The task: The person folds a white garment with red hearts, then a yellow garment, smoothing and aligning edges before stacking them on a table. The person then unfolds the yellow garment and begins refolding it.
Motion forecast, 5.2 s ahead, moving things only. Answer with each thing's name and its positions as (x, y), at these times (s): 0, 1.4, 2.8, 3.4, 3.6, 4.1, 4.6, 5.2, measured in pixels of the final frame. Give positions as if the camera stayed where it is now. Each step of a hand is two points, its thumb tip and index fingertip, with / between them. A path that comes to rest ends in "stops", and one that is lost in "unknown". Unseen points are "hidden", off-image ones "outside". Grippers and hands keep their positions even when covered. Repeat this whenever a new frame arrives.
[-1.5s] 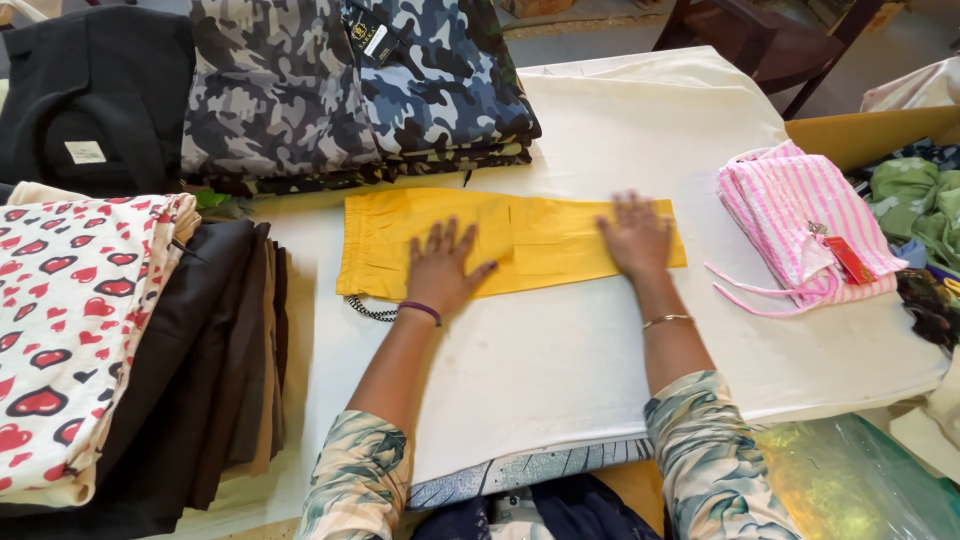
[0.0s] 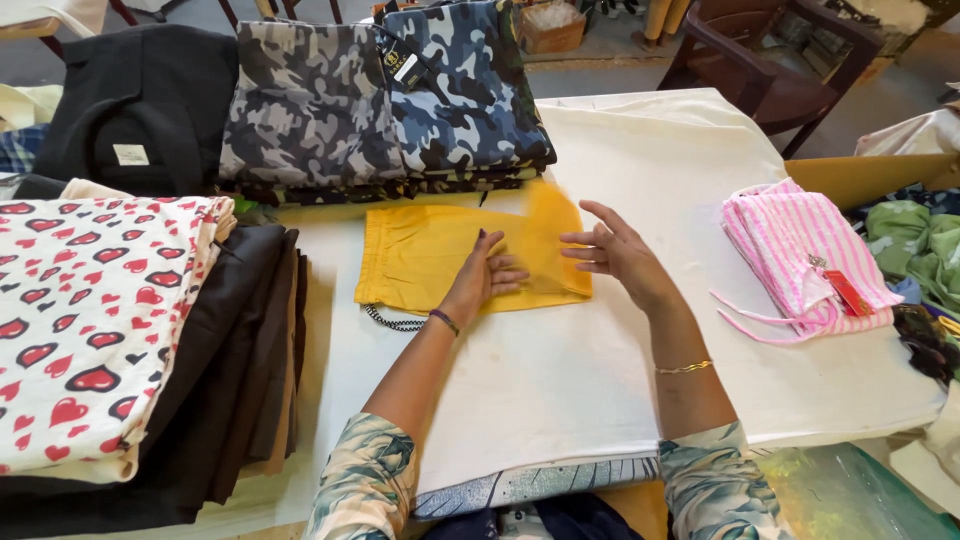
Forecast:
yellow pants with black-and-white drawstring: (477, 253) (539, 254) (535, 255) (498, 259) (490, 256) (529, 259) (526, 274) (530, 269)
left hand: (488, 233)/(506, 232) (525, 291)/(517, 254) (529, 276)/(526, 259) (462, 267)/(451, 224) (448, 252)/(417, 234) (494, 260)/(471, 224) (486, 264)/(462, 225) (495, 276)/(464, 233)
right hand: (600, 225)/(591, 207) (556, 250)/(569, 221) (621, 245)/(635, 248) (573, 234)/(580, 215) (566, 234)/(545, 235) (580, 259)/(580, 231) (515, 249)/(527, 217) (498, 274)/(499, 238)

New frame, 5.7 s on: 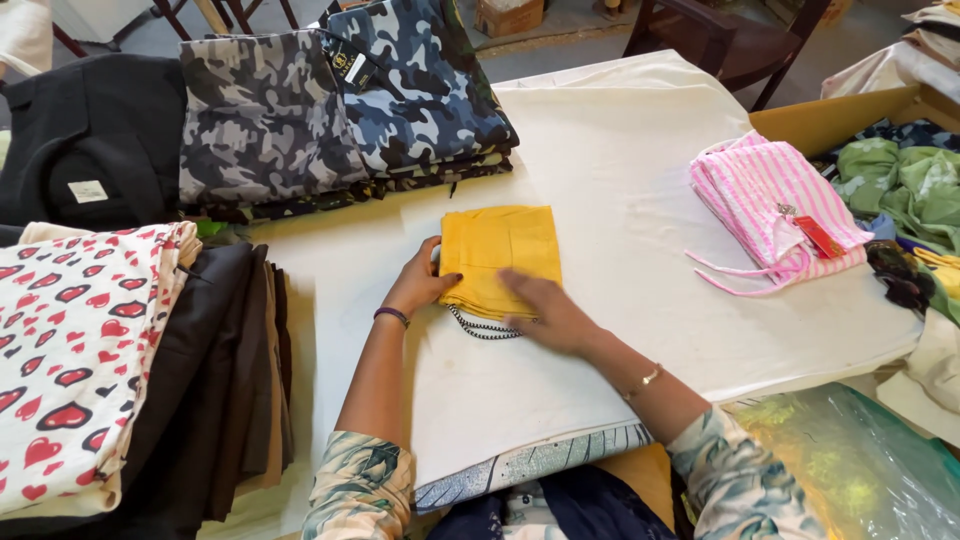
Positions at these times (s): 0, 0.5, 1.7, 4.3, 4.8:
yellow pants with black-and-white drawstring: (499, 261) (501, 259) (785, 188) (778, 201) (778, 201)
right hand: (501, 322)/(496, 278) (545, 245)/(553, 235) (808, 204)/(828, 177) (537, 270)/(530, 249) (537, 270)/(531, 250)

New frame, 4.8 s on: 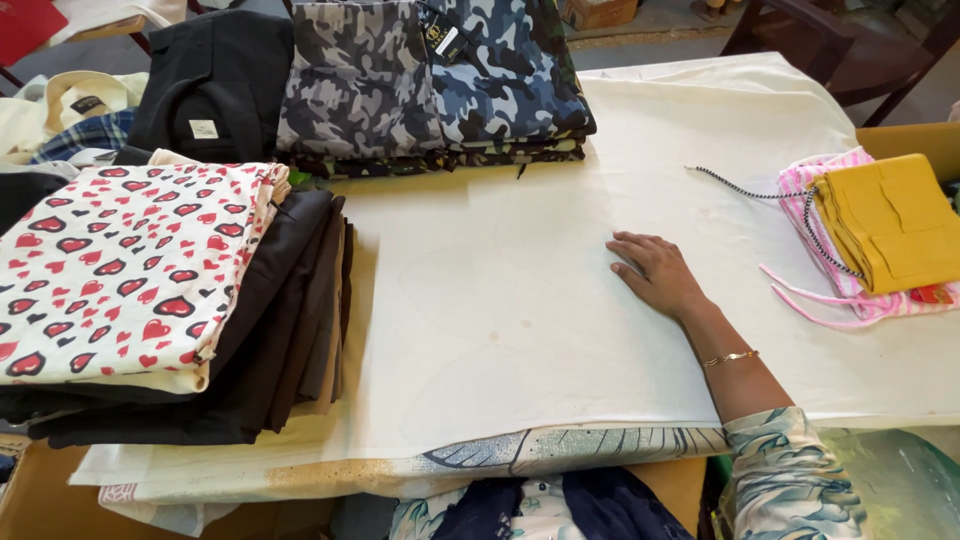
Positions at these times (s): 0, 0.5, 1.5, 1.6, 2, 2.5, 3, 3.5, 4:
yellow cargo pants: hidden hidden hidden (645, 29) (617, 138) (448, 228) (445, 236) (493, 251) (529, 160)
right hand: (614, 267)/(610, 246) (612, 271)/(607, 250) (620, 273)/(614, 253) (623, 269)/(617, 248) (643, 245)/(647, 220) (635, 253)/(627, 242) (556, 369)/(563, 299) (696, 246)/(682, 237) (742, 164)/(730, 159)

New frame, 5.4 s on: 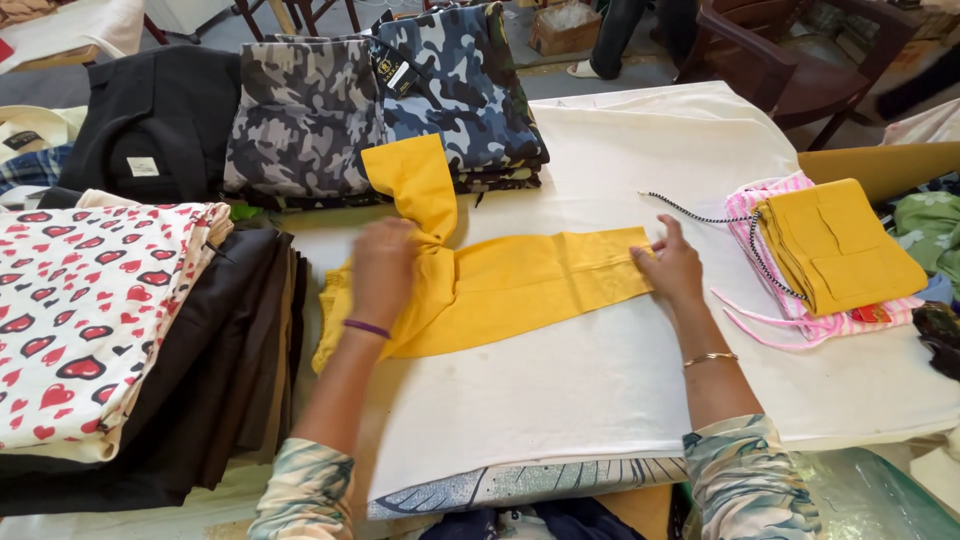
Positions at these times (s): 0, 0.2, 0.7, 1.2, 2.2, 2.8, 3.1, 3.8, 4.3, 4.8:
yellow cargo pants: (473, 282) (473, 281) (462, 273) (467, 286) (499, 305) (494, 317) (495, 311) stops
left hand: (406, 249)/(412, 226) (455, 282)/(440, 225) (375, 217)/(371, 215) (400, 344)/(408, 334) (489, 343)/(502, 335) (358, 237)/(346, 236) (399, 236)/(395, 224) (451, 261)/(438, 231) stops
right hand: (633, 250)/(661, 218) (626, 254)/(642, 219) (636, 260)/(637, 229) (639, 256)/(647, 231) (639, 253)/(641, 240) (651, 237)/(652, 222) (647, 242)/(645, 233) (472, 285)/(472, 254) (619, 244)/(643, 221) (588, 255)/(602, 225)

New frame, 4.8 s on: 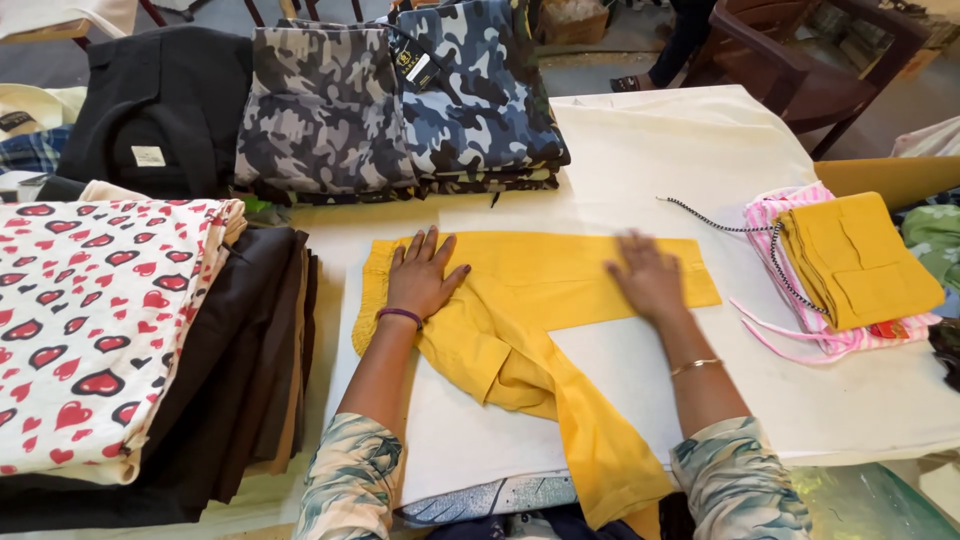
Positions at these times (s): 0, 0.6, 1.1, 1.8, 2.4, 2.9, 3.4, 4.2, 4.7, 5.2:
left hand: (465, 269)/(452, 235) (495, 282)/(485, 249) (509, 273)/(498, 235) (465, 248)/(437, 213) (476, 270)/(458, 237) (520, 294)/(508, 254) (463, 257)/(442, 227) (476, 271)/(467, 249) (526, 333)/(531, 321) (422, 304)/(428, 289)
right hand: (606, 264)/(620, 234) (550, 289)/(549, 256) (596, 264)/(607, 234) (613, 256)/(632, 227) (639, 255)/(661, 229) (553, 296)/(553, 259) (619, 261)/(633, 234) (579, 279)/(579, 247) (582, 279)/(581, 254) (577, 342)/(562, 313)

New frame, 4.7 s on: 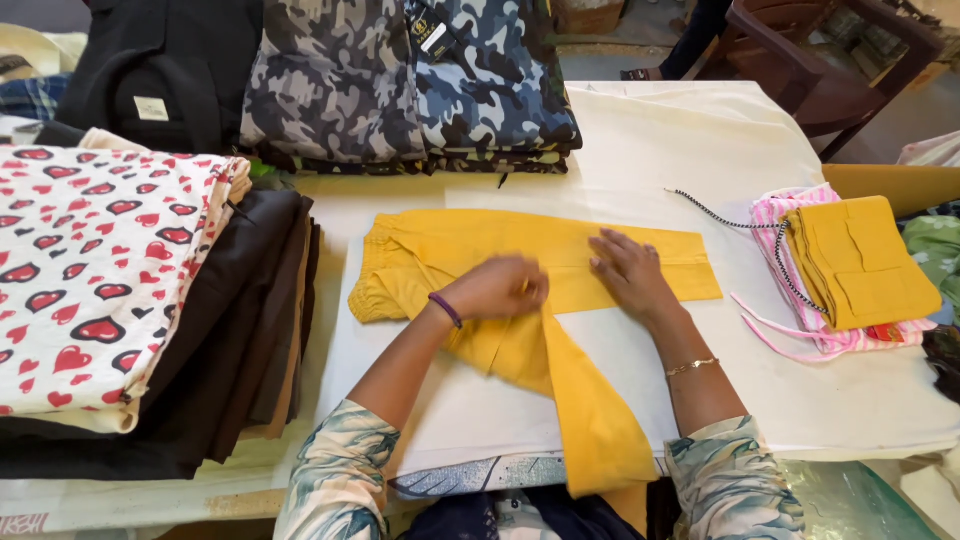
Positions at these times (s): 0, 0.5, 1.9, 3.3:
yellow cargo pants: (518, 300) (530, 287) (548, 268) (549, 270)
left hand: (536, 309)/(541, 297) (433, 275)/(440, 260) (404, 210)/(398, 210) (544, 278)/(538, 232)
right hand: (594, 262)/(594, 237) (587, 320)/(573, 291) (711, 239)/(726, 221) (570, 272)/(570, 240)

